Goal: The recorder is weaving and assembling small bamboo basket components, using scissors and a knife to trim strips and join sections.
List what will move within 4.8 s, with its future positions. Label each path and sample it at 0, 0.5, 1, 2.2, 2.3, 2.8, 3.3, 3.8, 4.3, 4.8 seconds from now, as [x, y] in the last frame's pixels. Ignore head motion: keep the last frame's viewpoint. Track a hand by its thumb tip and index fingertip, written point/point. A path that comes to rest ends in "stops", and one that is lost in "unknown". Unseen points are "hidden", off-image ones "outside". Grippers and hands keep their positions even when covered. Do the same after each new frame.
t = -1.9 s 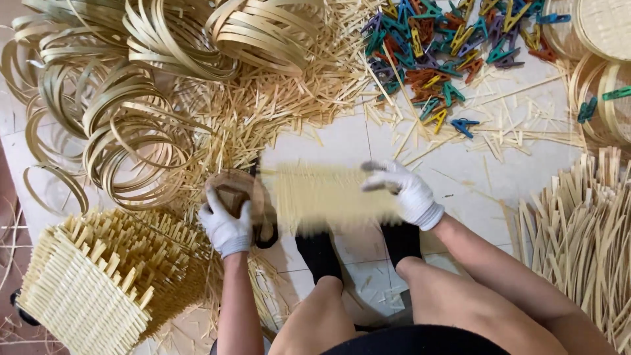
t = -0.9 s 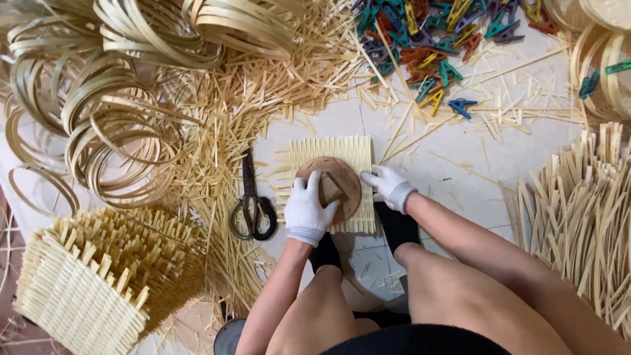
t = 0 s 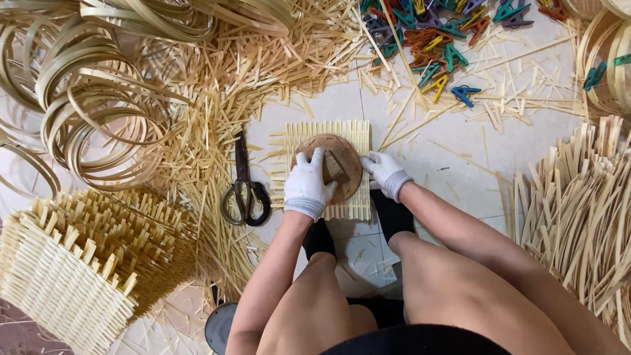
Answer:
woven bamboo mat: [327, 170] [327, 170] [333, 172] [325, 177] [324, 177] [328, 169] [337, 132] [326, 158] [333, 152] [334, 158]
round wooden mold with block handle: [328, 170] [328, 170] [331, 170] [324, 179] [323, 177] [327, 170] [331, 149] hidden hidden hidden
left hand: [334, 186]/[320, 148] [335, 186]/[320, 148] [330, 187]/[313, 148] [263, 221]/[263, 219] [256, 220]/[256, 219] [227, 290]/[227, 288] [221, 287]/[199, 288] [308, 182]/[307, 165] [314, 163]/[310, 135] [312, 146]/[296, 113]
right hand: [361, 159]/[366, 154] [361, 158]/[359, 157] [365, 150]/[355, 153] [345, 174]/[337, 165] [344, 173]/[337, 164] [350, 167]/[343, 163] [353, 160]/[348, 139] [350, 166]/[326, 172] [353, 156]/[335, 113] [350, 158]/[328, 102]

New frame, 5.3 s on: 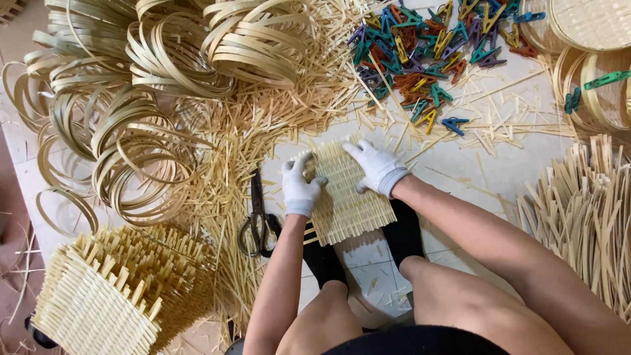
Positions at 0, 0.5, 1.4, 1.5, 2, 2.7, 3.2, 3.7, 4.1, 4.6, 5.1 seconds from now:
left hand: [326, 179]/[309, 158] [325, 177]/[305, 162] [333, 231]/[328, 186] [333, 231]/[328, 187] [327, 227]/[335, 194] [349, 221]/[342, 190] [355, 218]/[346, 188] [347, 219]/[340, 190] [324, 198]/[303, 194] [321, 193]/[291, 178] [282, 191]/[269, 180]
right hand: [358, 192]/[346, 145] [359, 191]/[346, 145] [364, 221]/[349, 179] [365, 222]/[349, 180] [363, 219]/[350, 182] [355, 220]/[350, 184] [322, 174]/[315, 150] [336, 178]/[334, 153] [359, 188]/[376, 173] [357, 189]/[358, 167] [361, 197]/[348, 171]

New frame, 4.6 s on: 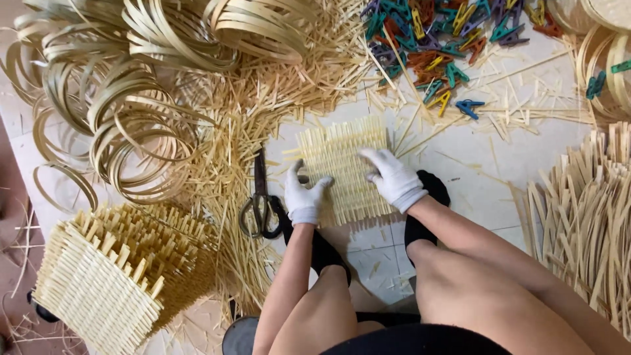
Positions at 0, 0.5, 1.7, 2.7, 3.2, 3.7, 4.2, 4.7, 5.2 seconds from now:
woven bamboo mat: [345, 171] [348, 179] [354, 177] [348, 175] [351, 174] [356, 196] [356, 197] [358, 195] [356, 200]
thin bamboo hoop: hidden hidden [350, 182] [348, 176] [351, 175] [357, 197] stops
left hand: [330, 180]/[299, 163] [290, 175]/[278, 165] [305, 198]/[308, 184] [314, 181]/[307, 169] [317, 182]/[310, 162] [324, 202]/[320, 184] [329, 191]/[325, 178] [334, 171]/[337, 164] [331, 166]/[331, 165]
right hand: [368, 177]/[370, 154] [371, 185]/[359, 158] [379, 162]/[374, 150] [378, 165]/[378, 152] [381, 164]/[380, 149] [389, 185]/[386, 170] [377, 172]/[376, 162] [359, 165]/[358, 154] [345, 156]/[350, 161]

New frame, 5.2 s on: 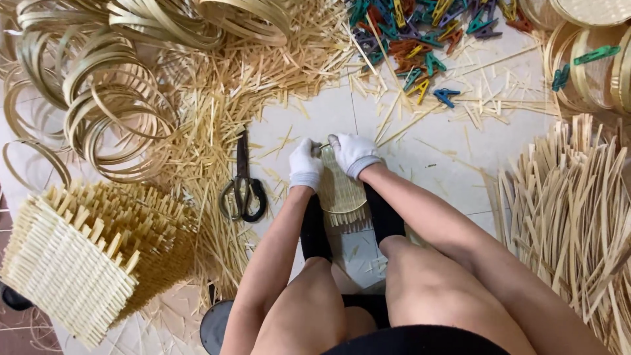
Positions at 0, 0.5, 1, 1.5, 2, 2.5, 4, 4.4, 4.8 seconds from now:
woven bamboo mat: [340, 181] [341, 186] [342, 175] [344, 179] [340, 176] [343, 190] [340, 175] [342, 178] [353, 162]
thin bamboo hoop: [341, 178] [341, 183] [342, 174] [342, 183] [340, 177] [344, 186] [340, 175] [342, 178] [355, 164]
left hand: [316, 148]/[317, 146] [318, 172]/[311, 161] [348, 205]/[350, 212] [319, 154]/[317, 151] [324, 152]/[327, 143] [327, 155]/[327, 150] [310, 184]/[308, 171] [310, 181]/[312, 171] [335, 189]/[329, 175]
right hand: [330, 136]/[336, 142] [329, 146]/[333, 136] [299, 153]/[320, 158] [373, 164]/[375, 159] [345, 146]/[342, 141] [330, 145]/[336, 148] [360, 150]/[365, 150] [392, 146]/[382, 155] [364, 172]/[364, 129]

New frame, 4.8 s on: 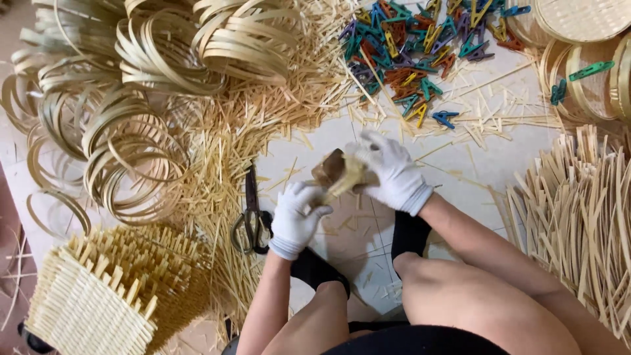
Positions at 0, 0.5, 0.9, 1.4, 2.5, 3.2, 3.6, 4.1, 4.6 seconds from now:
woven bamboo mat: [345, 179] [335, 171] [325, 179] [308, 149] [324, 172] [331, 163] [337, 160] [341, 159] [344, 165]
round wooden mold with block handle: [333, 170] [336, 175] [326, 182] [312, 159] [324, 173] [331, 149] [325, 151] [328, 158] [331, 158]
thin bamboo hoop: [347, 181] [335, 175] [327, 182] [311, 153] [324, 174] [334, 167] [340, 163] [348, 163] [348, 167]
large black scissors: [251, 211] [251, 211] [251, 211] [251, 211] [245, 219] [257, 241] [295, 210] [304, 221] [308, 228]
left hand: [330, 207]/[323, 194] [347, 209]/[345, 204] [245, 217]/[246, 210] [218, 243]/[209, 238] [256, 241]/[239, 231] [283, 261]/[269, 254] [300, 224]/[292, 207] [310, 236]/[300, 230] [311, 241]/[304, 236]
right hand: [357, 188]/[353, 147] [365, 196]/[361, 188] [332, 193]/[331, 161] [307, 182]/[317, 132] [366, 183]/[355, 176] [347, 170]/[343, 155] [343, 174]/[330, 157] [350, 174]/[345, 120] [352, 179]/[338, 147]

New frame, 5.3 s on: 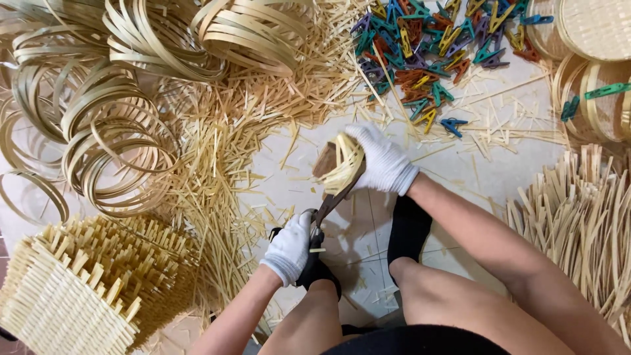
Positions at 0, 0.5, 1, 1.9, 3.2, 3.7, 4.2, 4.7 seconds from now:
woven bamboo mat: [345, 166] [346, 171] [347, 171] [344, 172] [354, 165] [358, 172] [365, 170] [369, 170]
round wooden mold with block handle: [330, 163] [330, 166] [338, 161] [329, 167] [341, 160] [344, 163] [349, 165] [353, 163]
thin bamboo hoop: [354, 170] [354, 174] [355, 174] [352, 175] [360, 168] [363, 172] [368, 171] [371, 171]
large black scissors: [319, 217] [320, 218] [319, 223] [317, 221] [317, 229] [320, 228] [324, 229] [326, 228]
left hand: [310, 237]/[309, 219] [309, 241]/[310, 222] [308, 241]/[308, 222] [312, 236]/[304, 220] [314, 242]/[307, 236] [320, 238]/[311, 232] [320, 243]/[314, 233] [323, 241]/[318, 231]
right hand: [347, 189]/[347, 127] [353, 184]/[336, 146] [357, 185]/[348, 149] [349, 186]/[333, 152] [354, 185]/[356, 129] [359, 188]/[359, 128] [360, 190]/[364, 136] [366, 190]/[369, 162]

